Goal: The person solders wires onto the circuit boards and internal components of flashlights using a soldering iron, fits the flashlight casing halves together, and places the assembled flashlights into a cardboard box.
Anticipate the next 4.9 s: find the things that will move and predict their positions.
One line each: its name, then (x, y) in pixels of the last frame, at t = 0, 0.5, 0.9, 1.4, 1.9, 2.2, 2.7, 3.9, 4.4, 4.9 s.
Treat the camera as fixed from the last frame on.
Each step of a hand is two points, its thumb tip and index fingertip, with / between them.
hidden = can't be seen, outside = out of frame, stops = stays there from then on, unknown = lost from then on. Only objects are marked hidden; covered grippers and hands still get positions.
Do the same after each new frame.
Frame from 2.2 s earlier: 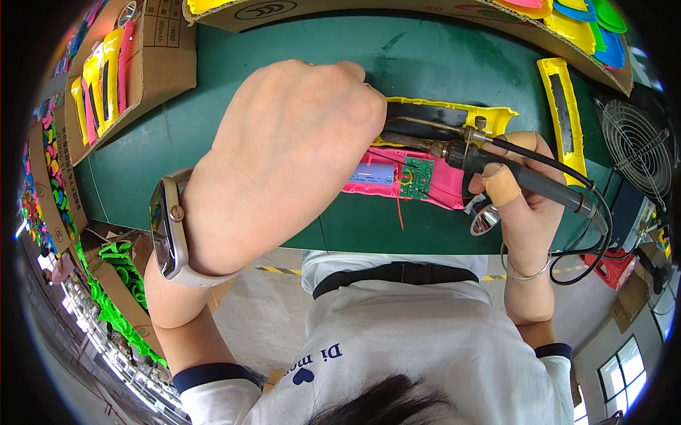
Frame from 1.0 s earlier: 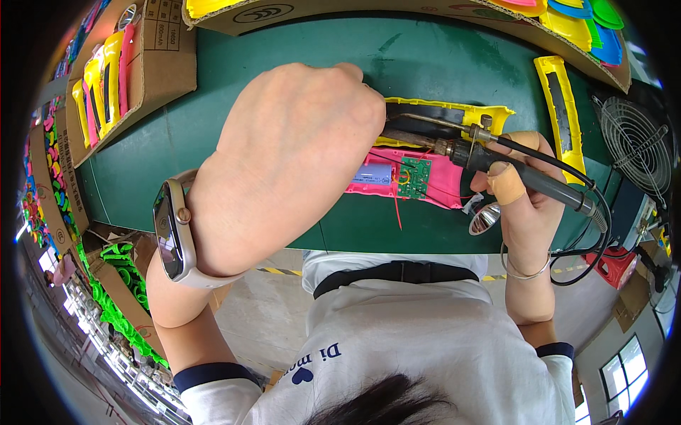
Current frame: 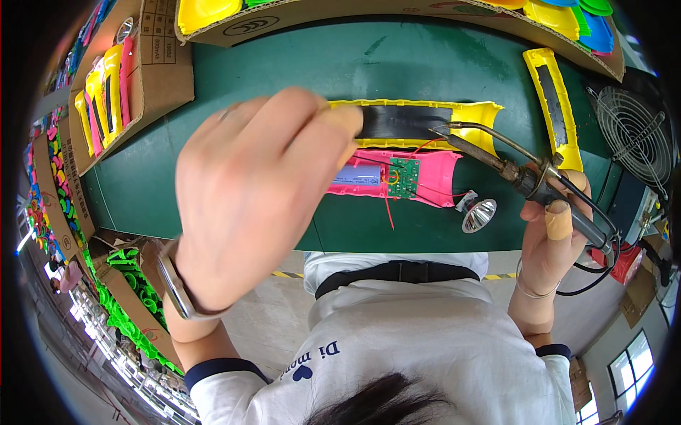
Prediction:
soldering iron with solder feed tube: (530, 184) (522, 224) (483, 222) (478, 223) (514, 212) (528, 199) (538, 193) (500, 190) (515, 188) (566, 176)
left hand: (321, 163)/(333, 140) (380, 206)/(390, 199) (367, 204)/(371, 194) (368, 200)/(370, 192) (361, 200)/(369, 193) (361, 192)/(369, 183) (292, 231)/(309, 226) (349, 199)/(367, 196) (345, 202)/(369, 196) (357, 132)/(364, 96)
right hand: (550, 204)/(549, 170) (551, 252)/(543, 213) (508, 241)/(507, 215) (493, 238)/(497, 216) (537, 228)/(527, 203) (556, 223)/(542, 192) (566, 220)/(553, 185) (517, 192)/(511, 174) (537, 189)/(523, 170) (599, 201)/(582, 172)

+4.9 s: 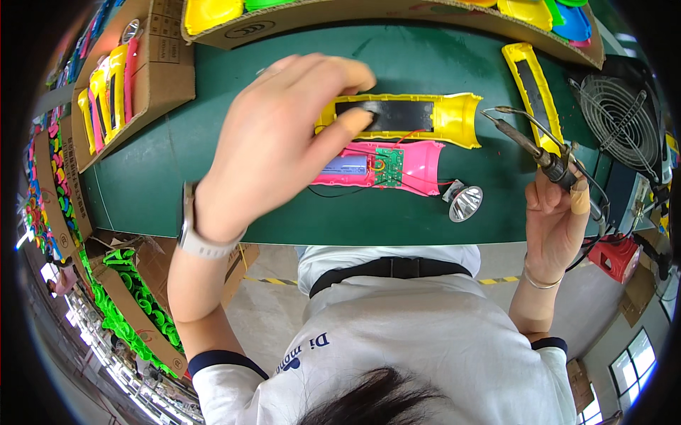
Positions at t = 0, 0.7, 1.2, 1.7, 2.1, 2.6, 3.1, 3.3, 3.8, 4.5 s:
soldering iron with solder feed tube: (551, 165) (561, 157) (547, 149) (604, 177) (604, 158) (591, 171) (601, 195) (570, 166) (508, 118) (551, 169)
pink casing half with circuit board: (367, 166) (382, 182) (147, 59) (144, 66) (142, 73) (142, 73) (142, 73) (142, 73) hidden hidden
yellow casing half with solar panel: (398, 116) (368, 161) (129, 65) (128, 72) (126, 78) stops
yellow casing half with solar panel: (533, 98) (533, 98) (533, 98) (533, 98) (533, 98) (533, 98) (510, 114) (451, 133) (404, 122) (404, 137)
pink casing half with circuit board: hidden hidden hidden hidden hidden (375, 163) (414, 168) stops
left hand: (350, 124)/(357, 91) (337, 197)/(340, 139) (159, 74)/(131, 83) unknown
right hand: (585, 186)/(566, 160) (590, 183)/(576, 159) (577, 168)/(563, 148) (616, 195)/(603, 184) (615, 188)/(605, 166) (609, 209)/(602, 177) (613, 228)/(608, 195) (594, 201)/(585, 168) (538, 149)/(528, 119) (576, 184)/(563, 154)

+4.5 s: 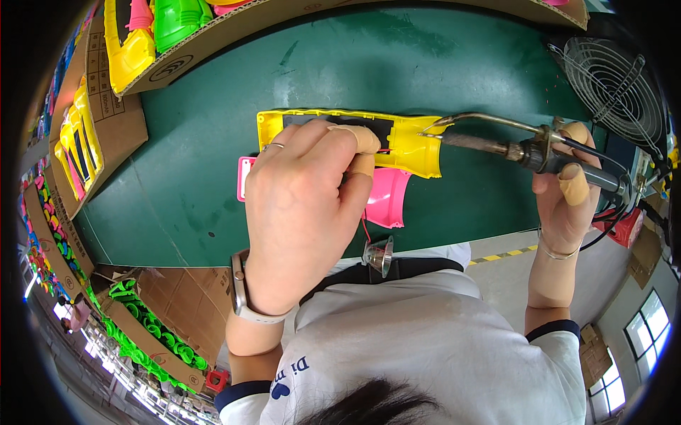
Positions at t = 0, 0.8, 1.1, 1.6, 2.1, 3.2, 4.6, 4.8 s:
soldering iron with solder feed tube: (537, 155) (493, 165) (492, 164) (504, 173) (549, 166) (554, 175) (440, 161) (434, 160)
yellow casing half with solar panel: (356, 133) (356, 133) (356, 133) (356, 133) (356, 133) (356, 133) (349, 147) (341, 102)
left hand: (353, 158)/(356, 148) (354, 160)/(359, 153) (356, 159)/(361, 153) (356, 162)/(362, 154) (356, 162)/(358, 155) (333, 229)/(361, 210) (269, 154)/(272, 146) (267, 150)/(263, 148)
right hand: (569, 172)/(551, 135) (503, 176)/(505, 147) (501, 177)/(503, 149) (517, 182)/(511, 160) (586, 188)/(560, 155) (594, 202)/(570, 167) (457, 171)/(453, 146) (451, 172)/(448, 147)

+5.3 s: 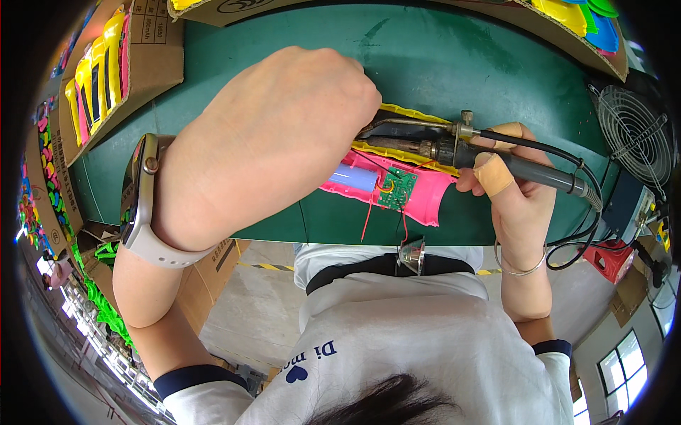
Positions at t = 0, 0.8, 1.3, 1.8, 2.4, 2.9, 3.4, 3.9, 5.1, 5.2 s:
soldering iron with solder feed tube: (463, 153) (492, 158) (522, 157) (538, 165) (533, 199) (501, 211) (497, 209) (532, 192) (495, 141) (504, 145)
pink casing half with circuit board: (372, 182) (372, 182) (372, 182) (372, 182) (372, 182) (372, 182) (372, 182) (372, 182) (380, 142) (380, 137)
left hand: (331, 119)/(329, 116) (329, 119)/(326, 117) (332, 118)/(328, 118) (320, 207)/(340, 197) (394, 174)/(401, 164) (376, 172)/(386, 160) (376, 169)/(388, 158) (376, 168)/(385, 161) (367, 180)/(386, 173) (362, 180)/(389, 161)
right hand: (475, 164)/(475, 143) (510, 163)/(502, 148) (551, 163)/(533, 143) (570, 178)/(552, 157) (562, 216)/(547, 189) (519, 224)/(517, 200) (508, 218)/(506, 199) (556, 206)/(544, 185) (532, 162)/(511, 137) (537, 167)/(517, 141)

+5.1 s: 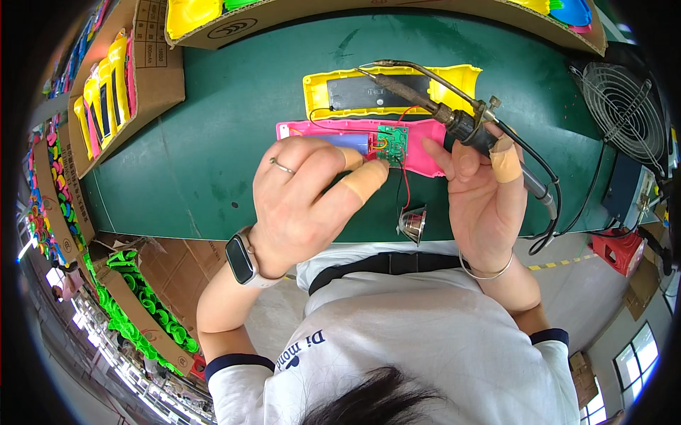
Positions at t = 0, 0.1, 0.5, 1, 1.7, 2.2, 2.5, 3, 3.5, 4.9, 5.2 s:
soldering iron with solder feed tube: (470, 131) (480, 134) (517, 159) (497, 163) (528, 157) (571, 151) (577, 150) (560, 136) (589, 146) outside (451, 69)
yellow casing half with solar panel: (390, 91) (390, 91) (390, 91) (390, 91) (390, 91) (397, 93) (376, 126) (99, 77) (123, 82) stops
pink casing half with circuit board: (365, 145) (364, 140) (365, 139) (364, 140) (363, 140) (363, 145) (378, 165) (123, 59) (138, 67) (138, 67) hidden
blue casing half with circuit board: hidden hidden hidden hidden hidden hidden hidden hidden hidden (370, 178) (378, 192)
yellow casing half with solar panel: hidden hidden hidden hidden hidden hidden hidden hidden hidden outside (368, 130)
yellow casing half with solar panel: hidden hidden hidden hidden hidden hidden hidden hidden hidden outside (376, 74)
left hand: (352, 181)/(367, 171) (347, 181)/(369, 161) (341, 170)/(366, 157) (339, 166)/(366, 156) (348, 171)/(368, 154) (351, 92)/(367, 65) (340, 163)/(355, 102) (127, 101)/(94, 102) (127, 7)/(114, 26) (320, 201)/(328, 165) (339, 171)/(349, 146)
right hand: (509, 146)/(487, 125) (515, 152)/(493, 129) (540, 161)/(528, 140) (513, 167)/(509, 148) (549, 161)/(532, 145) (601, 174)/(582, 145) (603, 178)/(588, 151) (585, 159)/(568, 141) (605, 171)/(593, 148) (486, 43)/outside (451, 139)/(440, 108)

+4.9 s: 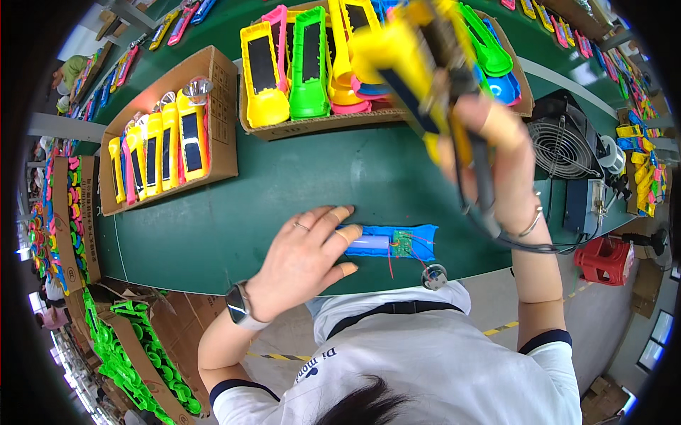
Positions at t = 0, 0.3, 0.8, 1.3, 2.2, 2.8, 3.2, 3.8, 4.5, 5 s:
soldering iron with solder feed tube: (468, 106) (433, 164) (599, 250) (519, 158) (484, 238) (479, 235) (482, 237) (503, 234) (516, 222) (491, 209)
blue casing half with circuit board: (383, 242) (392, 249) (415, 242) (390, 252) (398, 248) stops
yellow casing half with solar panel: (410, 90) (382, 209) (402, 192) (405, 221) (402, 213) stops
yellow casing half with solar panel: (420, 64) (387, 170) (420, 166) (407, 173) (387, 177) stops
yellow casing half with solar panel: (442, 42) (371, 172) (388, 141) stops
left hand: (346, 262)/(356, 233) (364, 237)/(373, 218) (413, 244)/(423, 226) (392, 239)/(392, 230) (400, 222)/(402, 220) (401, 223)/(402, 222) (401, 222)/(400, 221) (403, 222)/(400, 222) (410, 248)/(412, 227) (396, 232)/(401, 226)
right hand: (451, 148)/(454, 110) (436, 209)/(429, 189) (606, 293)/(600, 257) (551, 187)/(522, 150) (492, 245)/(495, 226) (483, 244)/(487, 226) (487, 246)/(490, 227) (515, 244)/(512, 220) (535, 230)/(525, 212) (517, 220)/(502, 201)

